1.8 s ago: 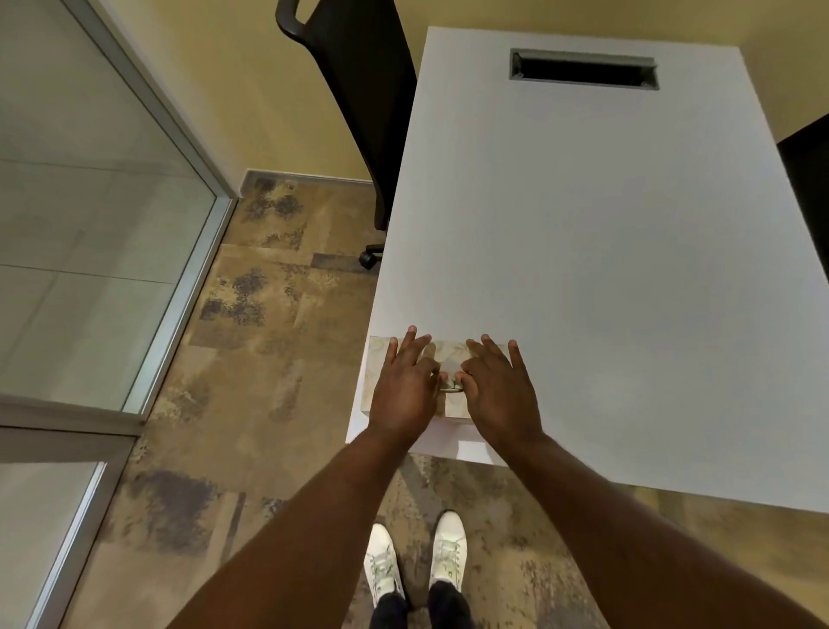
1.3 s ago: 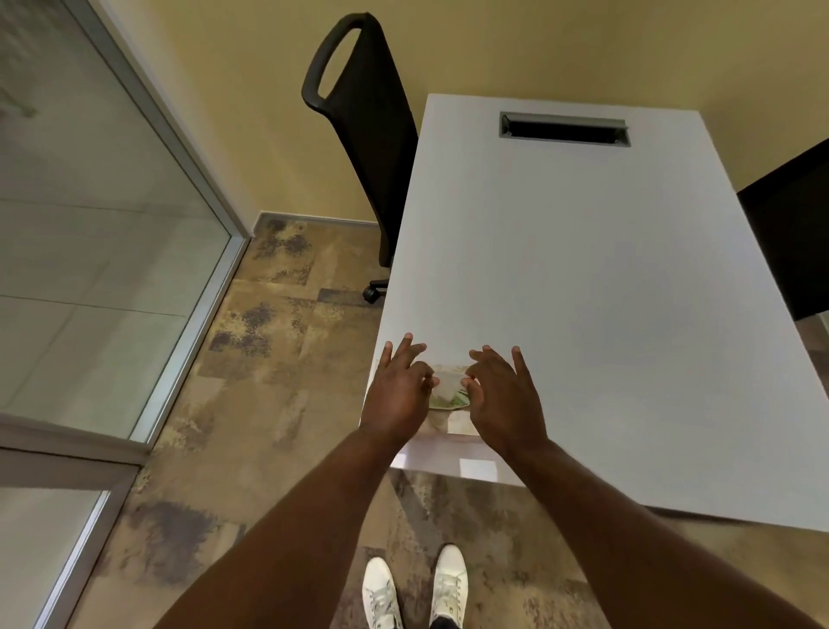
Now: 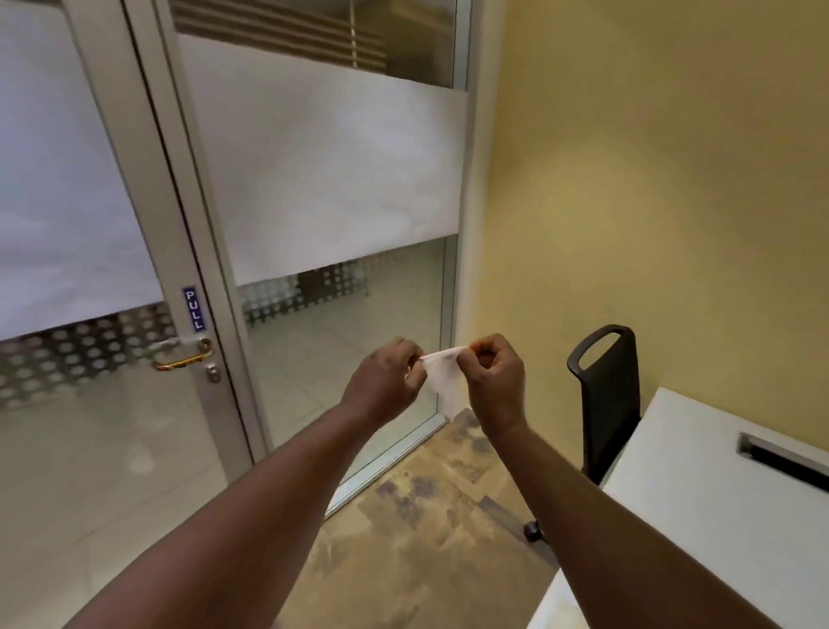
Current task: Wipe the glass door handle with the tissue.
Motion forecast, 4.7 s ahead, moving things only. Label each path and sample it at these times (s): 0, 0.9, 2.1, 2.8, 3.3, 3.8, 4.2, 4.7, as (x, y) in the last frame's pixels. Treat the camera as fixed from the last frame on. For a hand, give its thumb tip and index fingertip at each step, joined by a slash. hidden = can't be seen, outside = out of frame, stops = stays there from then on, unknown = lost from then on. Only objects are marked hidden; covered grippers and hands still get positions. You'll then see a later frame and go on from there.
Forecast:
white tissue: (443, 371) (209, 308) (175, 277) (210, 303) (199, 335) (190, 342) (197, 340) (199, 344)
left hand: (421, 363)/(419, 361) (176, 287)/(188, 282) (130, 262)/(127, 247) (129, 266)/(108, 235) stops
right hand: (462, 353)/(468, 357) (240, 305)/(230, 309) (173, 269)/(178, 269) (218, 305)/(222, 306) (196, 341)/(198, 338) (193, 349)/(190, 344) (210, 343)/(198, 342) (207, 349)/(197, 344)

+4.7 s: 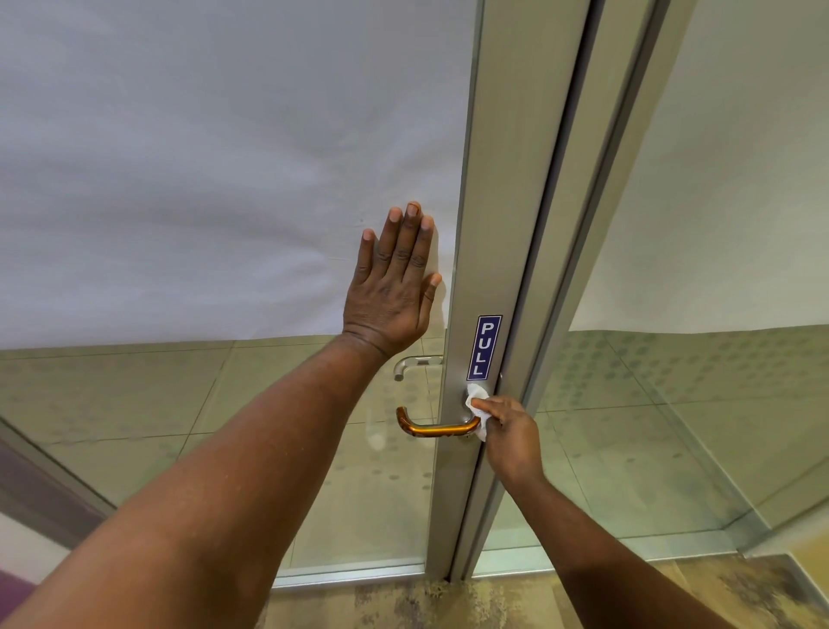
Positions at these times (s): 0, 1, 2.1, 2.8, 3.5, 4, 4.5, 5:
white tissue: (478, 406) (454, 429) (409, 428) (407, 406) (433, 399) (424, 418) (431, 421) (412, 422)
right hand: (486, 420)/(474, 404) (466, 438)/(453, 411) (405, 426)/(414, 379) (399, 399)/(411, 397) (450, 394)/(442, 384) (443, 426)/(426, 401) (435, 437)/(438, 418) (411, 439)/(410, 431)

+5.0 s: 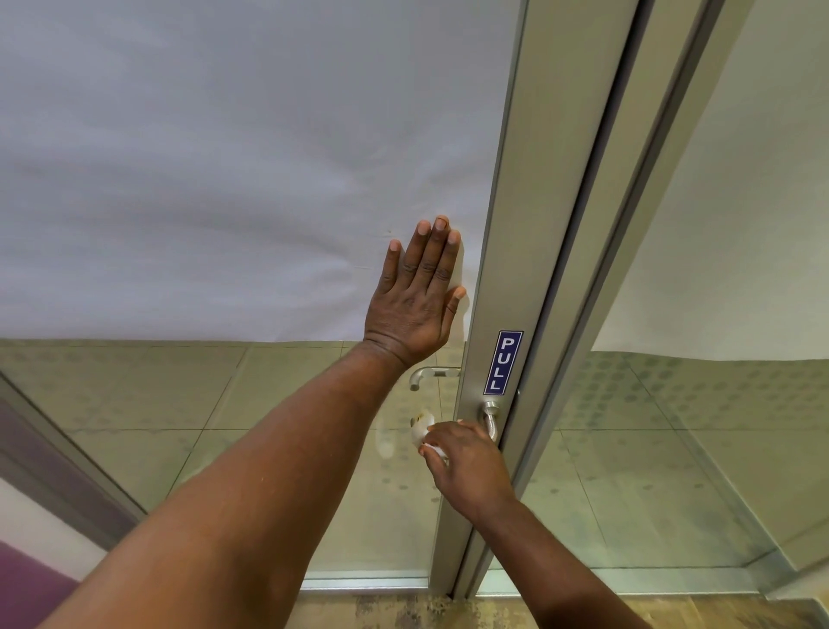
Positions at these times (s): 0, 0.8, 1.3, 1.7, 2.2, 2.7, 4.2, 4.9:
white tissue: (426, 433) (422, 432) (447, 436) (478, 435) (500, 426) (488, 445) (405, 453) (470, 427)
left hand: (455, 284)/(446, 229) (456, 284)/(446, 230) (457, 283)/(446, 229) (455, 282)/(445, 228) (457, 283)/(445, 228) (457, 283)/(446, 230) (454, 288)/(447, 232) (449, 412)/(467, 396)
right hand: (424, 451)/(424, 443) (418, 453)/(412, 440) (455, 466)/(443, 445) (479, 462)/(470, 438) (504, 442)/(500, 422) (488, 462)/(489, 444) (404, 484)/(404, 445) (486, 431)/(487, 411)

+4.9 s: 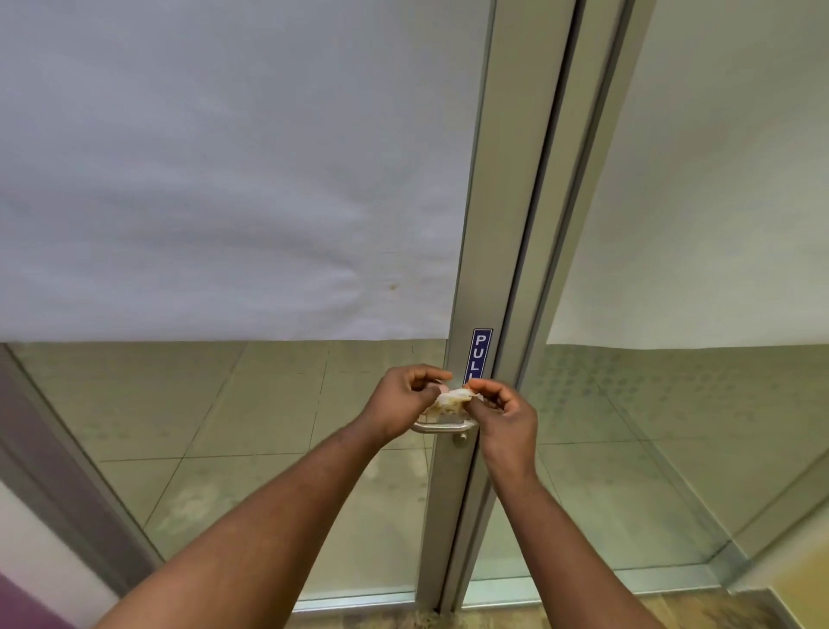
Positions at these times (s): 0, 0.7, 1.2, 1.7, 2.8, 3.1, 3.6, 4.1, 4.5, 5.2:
white tissue: (453, 399) (471, 408) (500, 426) (496, 412) (469, 420) (467, 422) (446, 433) (415, 425) (401, 424) (421, 395)
left hand: (437, 389)/(450, 376) (455, 399)/(466, 387) (434, 333)/(431, 298) (429, 270)/(425, 220) (427, 263)/(422, 220) stops
right hand: (466, 403)/(467, 385) (486, 416)/(483, 403) (509, 422)/(513, 419) (494, 412)/(500, 406) (474, 416)/(473, 414) (473, 428)/(466, 420) (447, 445)/(449, 437) (410, 439)/(413, 426) (402, 434)/(401, 424) (434, 405)/(422, 390)

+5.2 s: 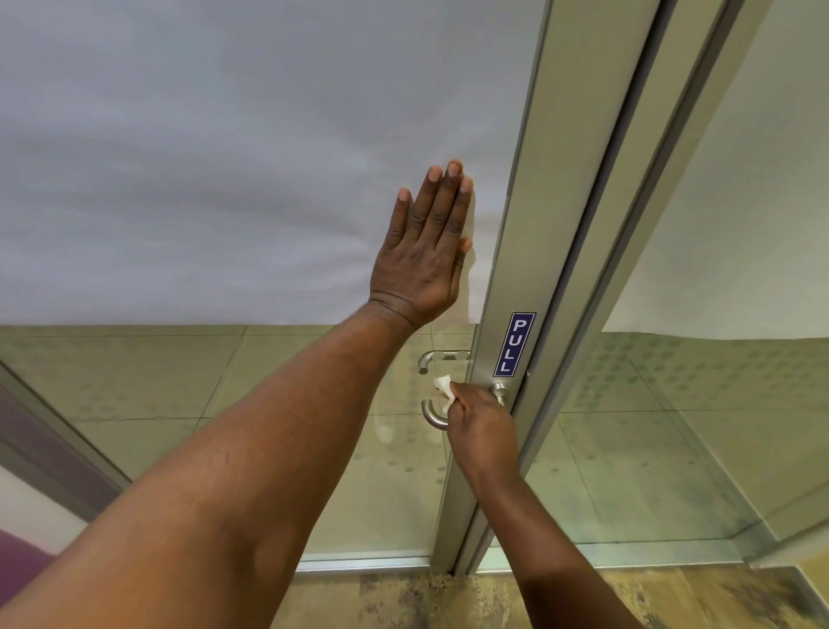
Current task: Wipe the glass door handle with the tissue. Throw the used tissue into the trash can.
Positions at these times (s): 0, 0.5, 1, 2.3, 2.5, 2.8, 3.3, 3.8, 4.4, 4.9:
white tissue: (444, 390) (421, 404) (479, 418) (491, 424) (488, 442) (485, 429) (463, 382) (313, 381) outside outside
left hand: (457, 233)/(456, 174) (456, 234)/(455, 175) (456, 231)/(454, 173) (455, 248)/(453, 192) (452, 247)/(452, 192) (454, 254)/(458, 195) (448, 351)/(455, 290) (303, 400)/(296, 357) outside outside
right hand: (460, 403)/(445, 384) (427, 409)/(420, 410) (502, 443)/(486, 412) (488, 441)/(485, 423) (489, 457)/(484, 441) (488, 451)/(483, 432) (465, 401)/(466, 381) (312, 395)/(312, 370) outside outside

